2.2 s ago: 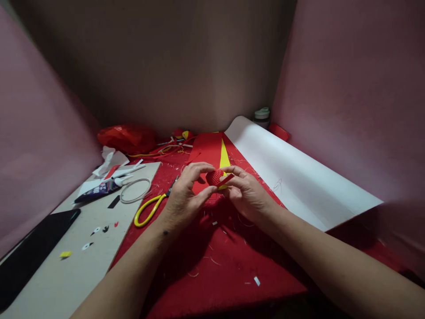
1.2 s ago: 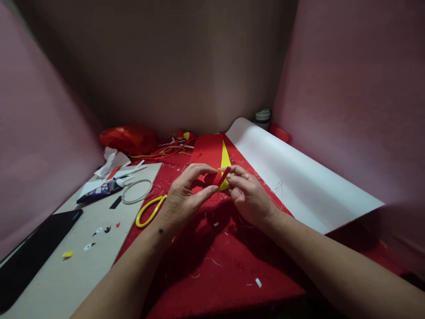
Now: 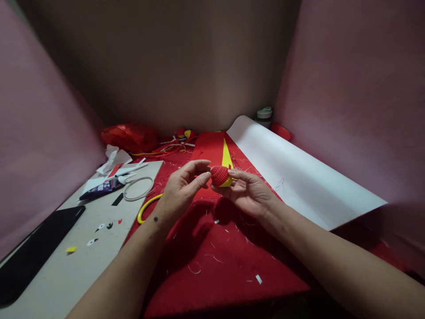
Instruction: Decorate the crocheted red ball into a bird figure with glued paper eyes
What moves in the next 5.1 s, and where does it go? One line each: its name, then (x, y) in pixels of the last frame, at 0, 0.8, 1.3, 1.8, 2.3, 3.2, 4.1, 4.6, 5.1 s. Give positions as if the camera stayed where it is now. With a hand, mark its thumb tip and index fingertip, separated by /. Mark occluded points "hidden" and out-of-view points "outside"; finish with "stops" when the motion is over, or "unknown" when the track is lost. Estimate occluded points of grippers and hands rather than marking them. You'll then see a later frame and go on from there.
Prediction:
red and yellow ribbed ball: (221, 176) (218, 181) (218, 182) (216, 182) stops
left hand: (213, 174)/(212, 167) (217, 185)/(215, 168) (219, 186)/(216, 176) (219, 189)/(215, 179) (220, 190)/(217, 180) (219, 194)/(215, 177) (219, 196)/(218, 183) (220, 193)/(216, 177) (218, 186)/(213, 169)
right hand: (226, 173)/(225, 168) (215, 188)/(218, 176) (218, 191)/(213, 180) (219, 191)/(215, 179) (221, 191)/(216, 179) (221, 195)/(218, 174) (223, 195)/(220, 171) (222, 196)/(219, 173) (216, 195)/(220, 172)

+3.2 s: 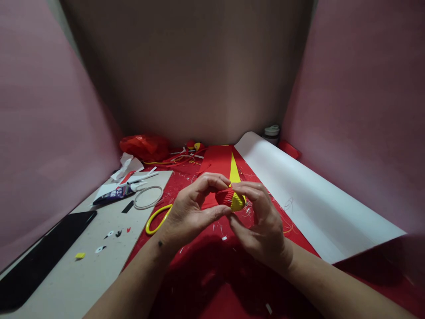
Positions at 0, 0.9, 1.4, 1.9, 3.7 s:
red and yellow ribbed ball: (230, 198) (230, 199) (230, 199) (228, 199) (224, 249)
left hand: (231, 210)/(229, 193) (232, 213)/(232, 200) (233, 210)/(230, 193) (231, 202)/(226, 185) unknown
right hand: (233, 211)/(233, 191) (235, 211)/(235, 188) (234, 212)/(234, 190) (228, 211)/(233, 188) (235, 269)/(214, 229)

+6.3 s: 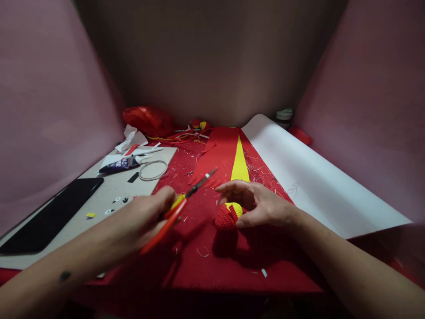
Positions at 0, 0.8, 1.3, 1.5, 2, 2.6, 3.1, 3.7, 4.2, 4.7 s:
red and yellow ribbed ball: (228, 215) (231, 192) (232, 194) (232, 195) (231, 196) (230, 196) (231, 197) (231, 196) (231, 196) (229, 205)
right hand: (236, 231)/(218, 195) (235, 204)/(233, 171) (237, 205)/(233, 174) (237, 205)/(232, 175) (235, 205)/(231, 180) (231, 205)/(229, 191) (235, 206)/(233, 193) (233, 206)/(232, 201) (233, 207)/(232, 201) (236, 198)/(235, 187)

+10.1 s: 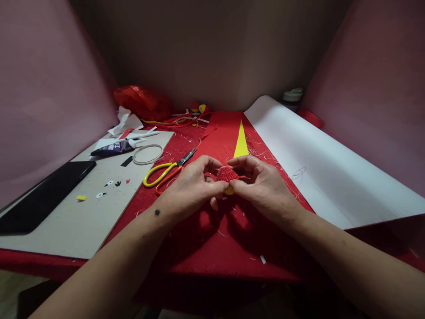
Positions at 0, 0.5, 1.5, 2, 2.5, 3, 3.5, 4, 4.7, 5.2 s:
red and yellow ribbed ball: (227, 180) (226, 180) (229, 176) (233, 171) (235, 168) (235, 170) (228, 185) stops
narrow white paper strip: hidden hidden hidden (214, 169) (211, 167) (214, 171) (211, 192) stops
left hand: (231, 184)/(225, 173) (231, 184)/(224, 172) (230, 189)/(222, 168) (220, 171)/(219, 163) (213, 170)/(212, 160) (211, 171)/(208, 165) (204, 193)/(207, 192) (208, 193)/(207, 200) stops
right hand: (229, 184)/(228, 166) (228, 183)/(226, 168) (232, 178)/(232, 161) (236, 171)/(239, 155) (239, 168)/(242, 153) (239, 168)/(242, 153) (230, 186)/(230, 168) (228, 185)/(228, 169) stops

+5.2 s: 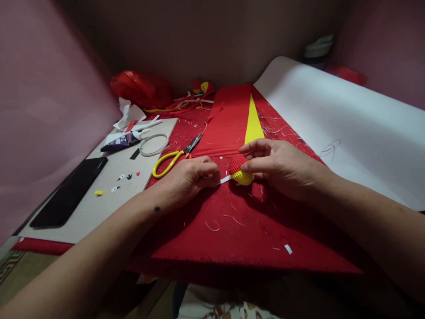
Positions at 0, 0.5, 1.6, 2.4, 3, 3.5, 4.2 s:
left hand: (220, 180)/(218, 189) (219, 181)/(219, 189) (217, 186)/(216, 186) (224, 187)/(226, 188) (228, 183)/(229, 184) stops

